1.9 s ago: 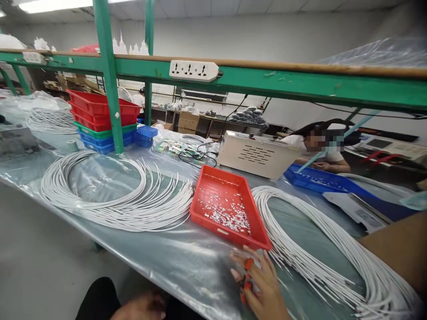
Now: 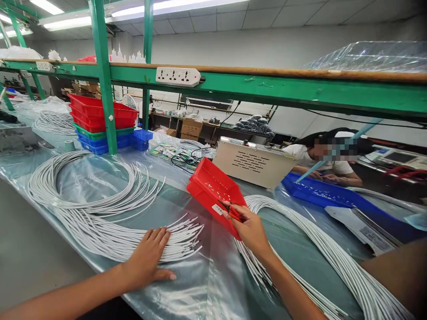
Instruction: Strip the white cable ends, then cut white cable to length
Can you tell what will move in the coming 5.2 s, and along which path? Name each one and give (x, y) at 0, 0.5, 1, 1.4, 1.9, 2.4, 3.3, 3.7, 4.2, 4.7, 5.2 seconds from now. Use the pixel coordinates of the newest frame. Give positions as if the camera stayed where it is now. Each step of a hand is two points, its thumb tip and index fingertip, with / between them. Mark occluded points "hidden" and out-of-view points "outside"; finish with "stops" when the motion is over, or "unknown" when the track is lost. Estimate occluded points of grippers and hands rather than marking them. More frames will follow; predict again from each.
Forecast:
red plastic tray: (217, 194) (205, 185) (199, 182) stops
orange-handled scissors: (234, 213) (206, 203) (203, 206) (186, 234) (184, 256) (187, 237) (166, 244) (167, 246) (228, 221) (221, 225) (218, 225)
bundle of white cables: (107, 240) (110, 234) (119, 229) (125, 226) (148, 234) (150, 222) (150, 202) stops
left hand: (177, 280)/(172, 234) (169, 277)/(174, 240) (159, 257)/(177, 248) (164, 260)/(176, 253) (159, 232)/(170, 228) (163, 225)/(166, 226) (157, 195)/(155, 188) (165, 204)/(165, 204) (163, 218)/(164, 221) (156, 214)/(165, 215) (158, 215)/(162, 219)
right hand: (224, 213)/(222, 203) (206, 203)/(201, 198) (200, 203)/(195, 198) (180, 234)/(176, 227) (180, 255)/(175, 242) (183, 232)/(177, 221) (166, 236)/(170, 251) (160, 238)/(158, 246) (216, 217)/(213, 216) (215, 218)/(214, 214) (210, 216)/(208, 210)

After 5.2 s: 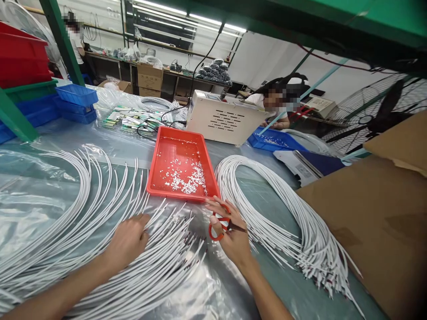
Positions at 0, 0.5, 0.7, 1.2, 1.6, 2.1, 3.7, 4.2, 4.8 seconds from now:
red plastic tray: (182, 164) (182, 164) (182, 164) (182, 164) (182, 164) (182, 164) (182, 175) (178, 175) (173, 175)
orange-handled scissors: (223, 227) (196, 241) (161, 236) (224, 287) (200, 282) (211, 317) (204, 214) (185, 228) (161, 246)
white cable: hidden (134, 200) (127, 194) (123, 189) (124, 191) (125, 190) (124, 201) (122, 199) (120, 196)
white cable: hidden (132, 199) (125, 193) (121, 188) (122, 190) (122, 190) (122, 200) (120, 198) (119, 195)
left hand: (139, 231)/(146, 233) (133, 208)/(132, 212) (127, 199)/(126, 202) (122, 194)/(122, 194) (123, 195)/(123, 194) (125, 196)/(125, 197) (128, 210)/(131, 211) unknown
right hand: (210, 216)/(205, 207) (181, 241)/(174, 225) (152, 247)/(150, 237) (228, 286)/(213, 290) (204, 281)/(190, 279) (209, 306)/(188, 294) (203, 215)/(193, 216) unknown

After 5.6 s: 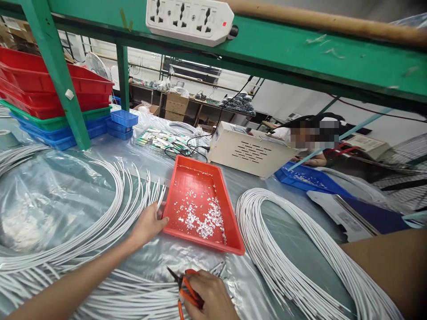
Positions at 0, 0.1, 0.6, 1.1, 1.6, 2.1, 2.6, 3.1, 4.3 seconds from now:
orange-handled scissors: (184, 287) (185, 289) (198, 276) (207, 225) (199, 225) (205, 222) (210, 248) (209, 226) (196, 229)
white cable: (158, 206) (157, 208) (168, 216) (174, 211) (177, 216) (181, 220) (173, 218) (173, 215) (178, 217)
white cable: (157, 205) (156, 208) (168, 214) (173, 208) (168, 214) (170, 218) (171, 213) (171, 212) (167, 216)
left hand: (168, 217)/(167, 205) (164, 223)/(165, 210) (169, 215)/(168, 219) (184, 210)/(175, 213) (184, 214)/(178, 217) (188, 218)/(185, 230) (183, 213)/(180, 213) (181, 213)/(178, 216) (185, 215)/(185, 220)
right hand: (186, 294)/(192, 301) (187, 296)/(192, 302) (195, 286)/(190, 283) (204, 222)/(201, 230) (198, 221)/(197, 233) (195, 218)/(193, 218) (197, 251)/(201, 256) (197, 223)/(196, 227) (186, 228)/(202, 233)

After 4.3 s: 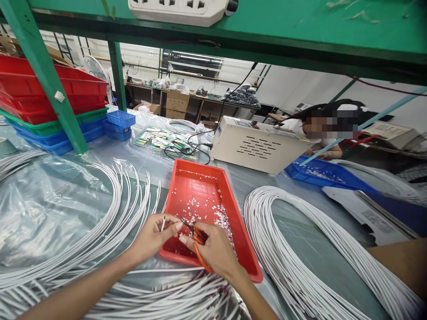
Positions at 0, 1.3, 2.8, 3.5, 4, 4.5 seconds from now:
white cable: (163, 226) (162, 232) (162, 231) (167, 238) (169, 238) (169, 235)
left hand: (184, 224)/(184, 229) (180, 229)/(179, 235) (179, 228)/(179, 234) (178, 233)/(181, 241) (182, 234)/(184, 241) (182, 232)/(184, 238)
right hand: (186, 238)/(204, 243) (183, 240)/(206, 249) (183, 237)/(197, 244) (183, 232)/(186, 241) (186, 233)/(190, 241) (186, 230)/(187, 234)

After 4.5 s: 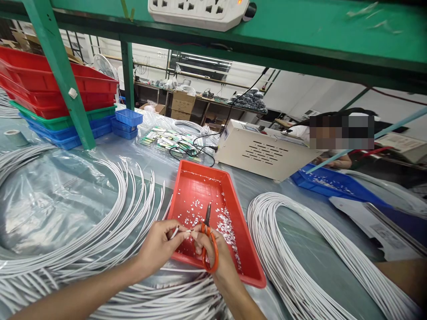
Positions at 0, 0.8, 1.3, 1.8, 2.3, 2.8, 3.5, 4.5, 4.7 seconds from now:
orange-handled scissors: (207, 236) (211, 238) (213, 253) (209, 250) (206, 248) (203, 246) (203, 250) (199, 250) (199, 249)
white cable: (186, 232) (183, 229) (175, 252) (175, 258) (175, 265) stops
white cable: (174, 234) (171, 229) (160, 215) (165, 208) (167, 242) (179, 236) (180, 237) (177, 236) (176, 237)
left hand: (188, 232)/(189, 238) (189, 227)/(189, 240) (176, 222)/(175, 220) (172, 231)/(173, 225) (183, 229)/(184, 237) (189, 234)/(187, 243) (189, 237)/(187, 251) (184, 236)/(184, 243) (185, 236)/(185, 242)
right hand: (191, 230)/(192, 234) (194, 226)/(193, 227) (193, 246)/(196, 255) unknown

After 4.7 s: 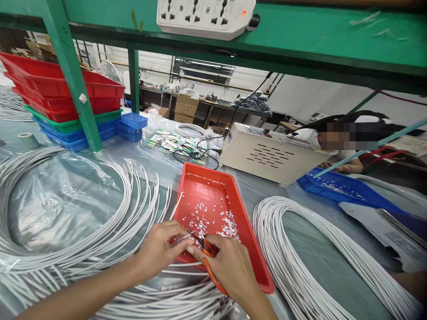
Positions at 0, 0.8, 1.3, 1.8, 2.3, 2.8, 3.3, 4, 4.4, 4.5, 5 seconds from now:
orange-handled scissors: (205, 251) (206, 250) (213, 246) (213, 243) (211, 241) (211, 241) (206, 239) (211, 238) (213, 240) (213, 241) (206, 248)
left hand: (190, 238)/(190, 243) (191, 235)/(191, 247) (195, 240)/(192, 247) (195, 242)/(193, 248) (197, 241)/(192, 244) (198, 243)/(192, 247) (195, 241)/(191, 246) (197, 238)/(194, 242) (191, 229)/(190, 247) (190, 228)/(190, 245) (192, 233)/(194, 248)
right hand: (190, 244)/(215, 259) (191, 245)/(216, 259) (194, 239)/(192, 237) (192, 239)/(191, 240) (192, 237)/(193, 238) (192, 241)/(194, 242) (192, 234)/(192, 239) (194, 233)/(192, 232) (197, 237)/(203, 239) (198, 238)/(206, 244) (192, 244)/(212, 255)

